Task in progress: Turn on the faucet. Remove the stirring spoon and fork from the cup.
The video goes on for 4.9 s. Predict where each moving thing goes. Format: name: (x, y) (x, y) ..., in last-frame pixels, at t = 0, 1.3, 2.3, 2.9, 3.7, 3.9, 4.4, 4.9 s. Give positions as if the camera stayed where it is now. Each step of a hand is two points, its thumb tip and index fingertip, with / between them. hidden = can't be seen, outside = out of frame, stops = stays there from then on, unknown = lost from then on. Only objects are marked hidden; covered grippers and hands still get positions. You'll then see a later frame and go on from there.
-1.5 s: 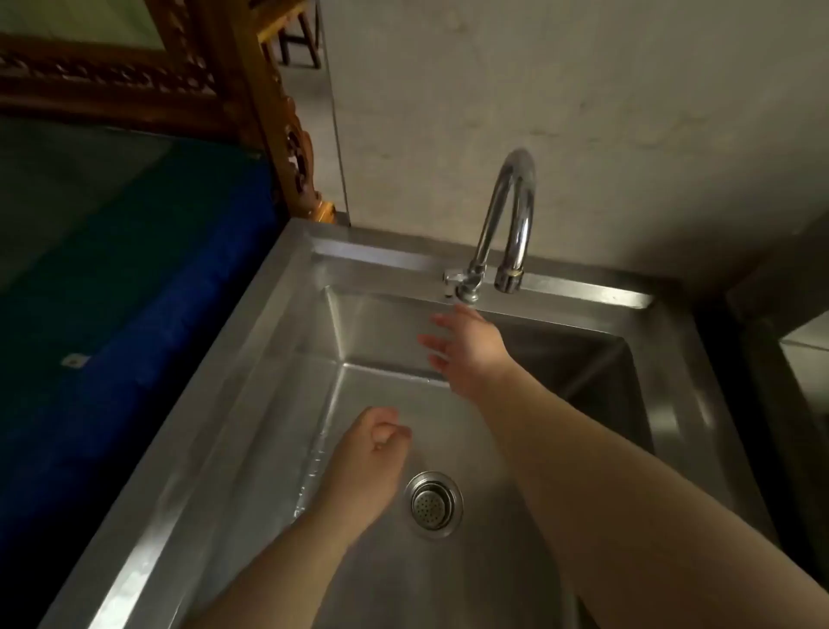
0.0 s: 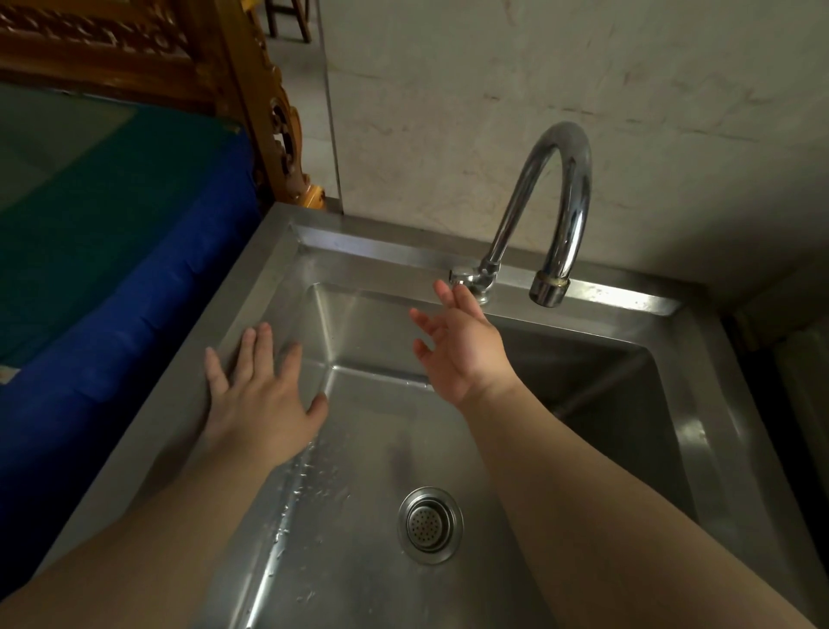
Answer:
left hand: (323, 391)/(292, 337) (321, 392)/(292, 338) (44, 553)/(74, 491) unknown
right hand: (435, 327)/(454, 286) (410, 309)/(456, 273) outside outside outside outside outside unknown

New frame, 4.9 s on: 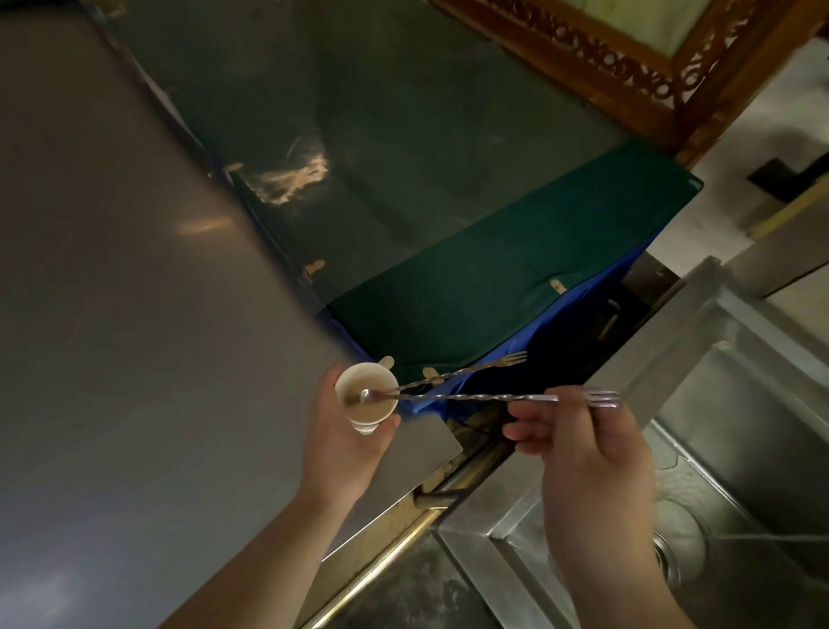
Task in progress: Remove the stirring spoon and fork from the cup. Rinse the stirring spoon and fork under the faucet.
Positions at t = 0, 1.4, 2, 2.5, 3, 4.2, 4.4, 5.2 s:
twisted metal stirring spoon with fork end: (486, 397) outside outside outside outside outside outside outside
left hand: (402, 416)/(369, 371) outside outside outside outside outside outside outside
right hand: (570, 392)/(539, 390) outside outside outside outside outside/(827, 580) outside outside

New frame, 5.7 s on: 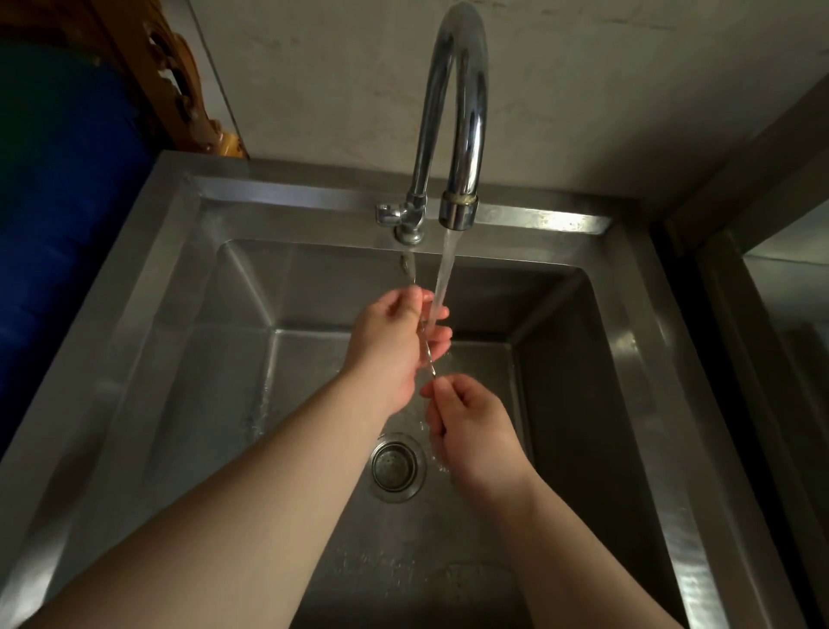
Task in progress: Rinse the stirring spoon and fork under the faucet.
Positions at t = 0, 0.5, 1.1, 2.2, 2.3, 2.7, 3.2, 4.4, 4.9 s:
twisted metal stirring spoon with fork end: (431, 367) (414, 356) (397, 344) (426, 357) (424, 362) (420, 415) (419, 411) (433, 370) (418, 371)
left hand: (411, 289)/(430, 293) (393, 295)/(419, 310) (352, 298)/(371, 304) (436, 356)/(444, 365) (430, 352)/(441, 371) (432, 337)/(452, 326) (432, 316)/(455, 341) (428, 329)/(446, 334) (382, 304)/(394, 309)
right hand: (437, 382)/(419, 400) (422, 375)/(413, 399) (406, 346)/(413, 376) (435, 294)/(420, 321) (436, 290)/(424, 324) (420, 316)/(413, 326) (425, 297)/(420, 333) (431, 365)/(414, 398) (437, 403)/(425, 423)

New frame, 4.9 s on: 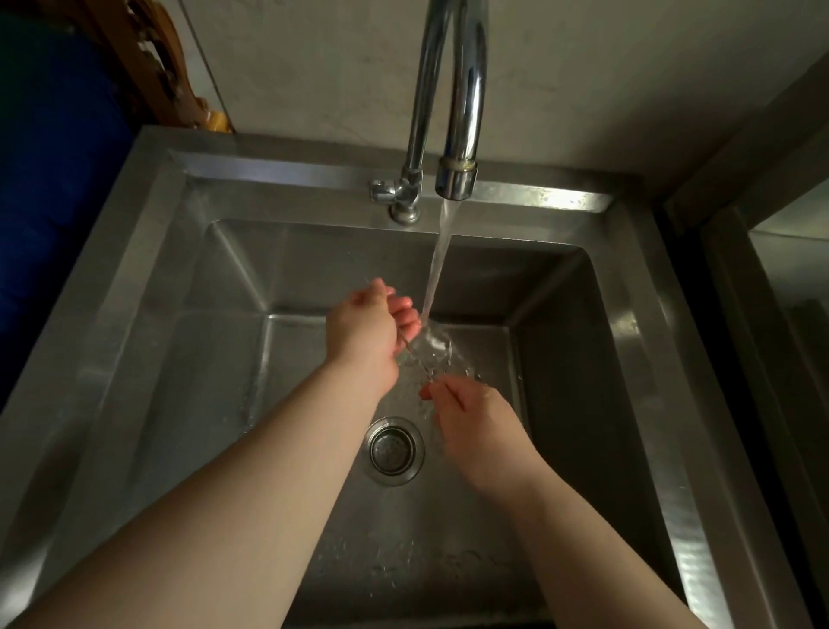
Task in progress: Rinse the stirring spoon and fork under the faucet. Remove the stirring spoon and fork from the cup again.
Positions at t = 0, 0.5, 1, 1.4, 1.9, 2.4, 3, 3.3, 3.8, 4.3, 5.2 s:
twisted metal stirring spoon with fork end: (414, 353) (410, 350) (413, 360) (401, 329) (416, 343) (436, 417) (453, 437) (451, 423) stops
left hand: (377, 285)/(389, 290) (380, 362)/(389, 378) (417, 425)/(434, 411) (441, 409)/(461, 427) (406, 298)/(418, 301) (418, 297)/(422, 338) (398, 357)/(406, 359) (392, 365)/(399, 366) (363, 355)/(373, 348) outside outside
right hand: (435, 385)/(422, 406) (469, 270)/(463, 294) (405, 322)/(396, 330) (403, 334)/(396, 338) (421, 360)/(413, 366) (438, 459)/(433, 469) (459, 462)/(454, 458) (454, 451)/(452, 453) (440, 452)/(436, 458) (204, 598)/(184, 545) outside

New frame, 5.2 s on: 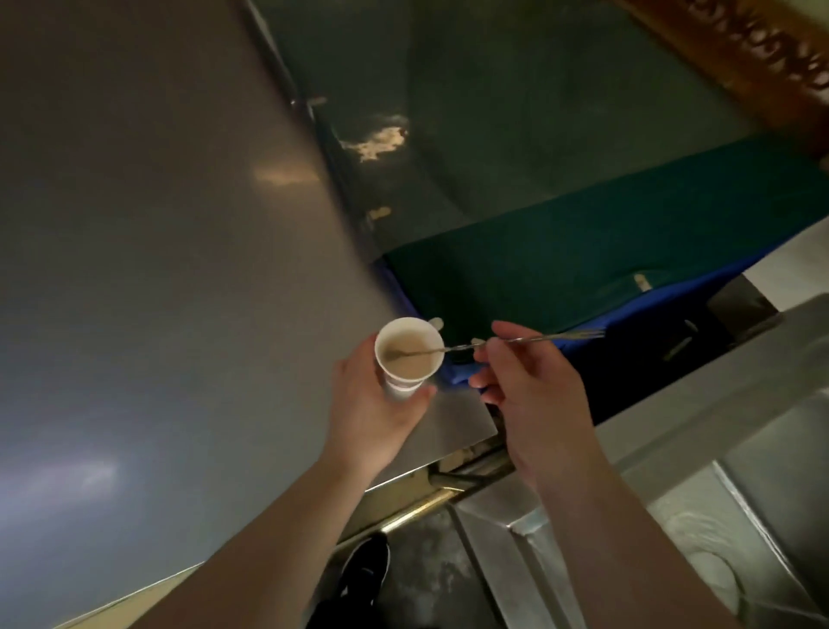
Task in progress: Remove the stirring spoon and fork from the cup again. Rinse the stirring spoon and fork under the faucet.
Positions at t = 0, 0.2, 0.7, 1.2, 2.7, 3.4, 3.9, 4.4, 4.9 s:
twisted metal stirring spoon with fork end: (492, 344) (491, 331) (488, 337) (535, 347) outside outside outside outside outside
left hand: (435, 385)/(417, 341) (439, 376)/(421, 339) (442, 378)/(412, 342) (450, 393)/(403, 334) outside outside outside outside outside
right hand: (491, 342)/(487, 328) (505, 332)/(487, 331) (488, 340)/(477, 356) (557, 341)/(533, 355) outside outside outside outside outside

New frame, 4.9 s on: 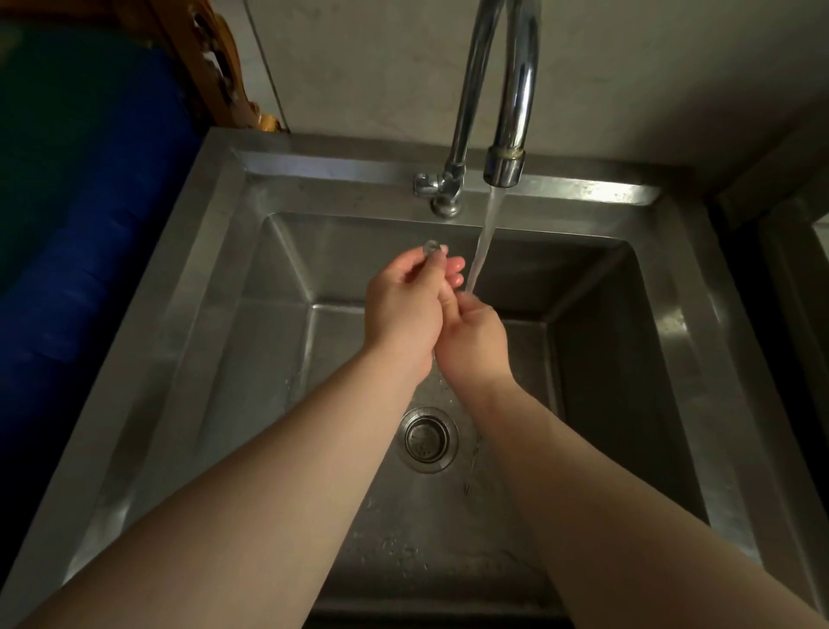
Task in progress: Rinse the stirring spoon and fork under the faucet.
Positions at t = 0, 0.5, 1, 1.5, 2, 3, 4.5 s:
twisted metal stirring spoon with fork end: (460, 344) (464, 360) (476, 367) (472, 344) (459, 321) (439, 318) (438, 349)
left hand: (438, 256)/(449, 253) (461, 272)/(471, 270) (464, 290)/(488, 285) (458, 287)/(482, 293) (445, 275)/(447, 273) (409, 278)/(411, 290) (454, 339)/(457, 330)
right hand: (435, 279)/(422, 317) (448, 297)/(428, 292) (467, 311)/(452, 324) (466, 302)/(456, 335) (449, 294)/(448, 331) (444, 318)/(441, 341) (436, 296)/(427, 297)

